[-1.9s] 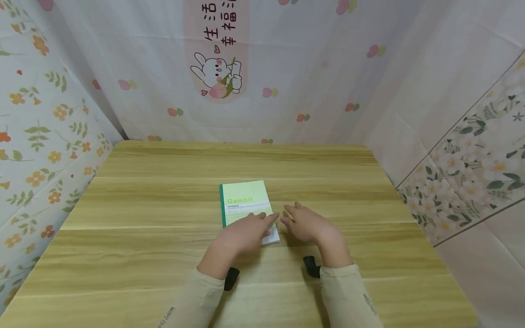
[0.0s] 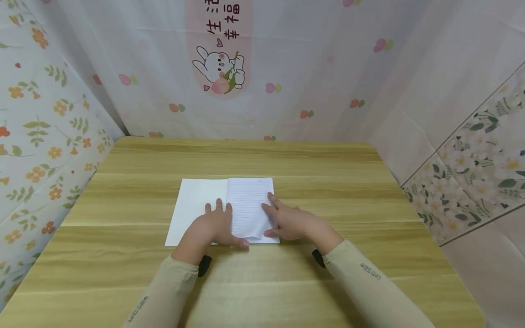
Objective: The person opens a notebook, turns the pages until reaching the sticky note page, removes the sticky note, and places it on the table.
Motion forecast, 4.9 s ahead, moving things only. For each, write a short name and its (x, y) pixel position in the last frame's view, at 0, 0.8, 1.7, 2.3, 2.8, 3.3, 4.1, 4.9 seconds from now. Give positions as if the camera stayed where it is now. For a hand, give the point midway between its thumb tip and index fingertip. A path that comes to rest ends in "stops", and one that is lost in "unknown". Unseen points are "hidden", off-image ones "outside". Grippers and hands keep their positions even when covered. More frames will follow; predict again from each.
left hand: (239, 224) (231, 195) (228, 221) (233, 224) unknown

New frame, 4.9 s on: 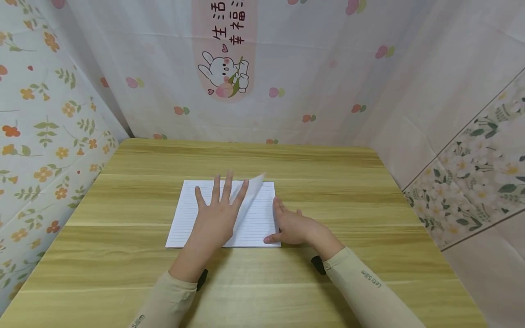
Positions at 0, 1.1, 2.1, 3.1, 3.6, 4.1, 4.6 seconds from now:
left hand: (241, 203) (226, 222) (231, 223) (233, 226) (233, 200) (226, 222) (220, 223)

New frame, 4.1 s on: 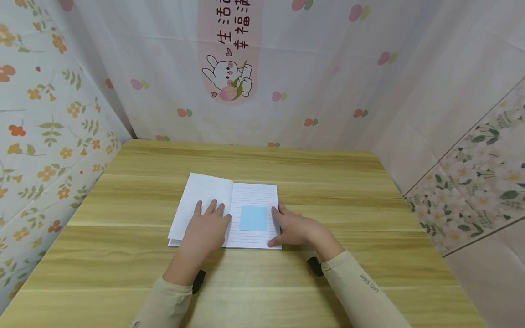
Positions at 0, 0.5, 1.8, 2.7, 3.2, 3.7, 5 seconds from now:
right hand: (272, 225) (272, 225) (254, 222) (251, 222) (251, 221) (254, 211) (256, 220)

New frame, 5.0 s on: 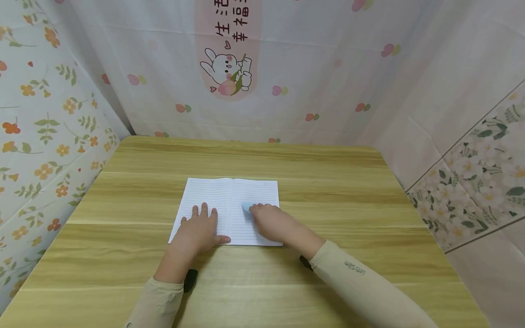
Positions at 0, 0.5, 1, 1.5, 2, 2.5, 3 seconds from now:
light blue sticky note: (251, 208) (254, 209) (272, 196) (306, 184) (309, 199) (312, 202) (314, 200)
right hand: (257, 217) (257, 211) (279, 196) (311, 187) (318, 199) (313, 209) (297, 208)

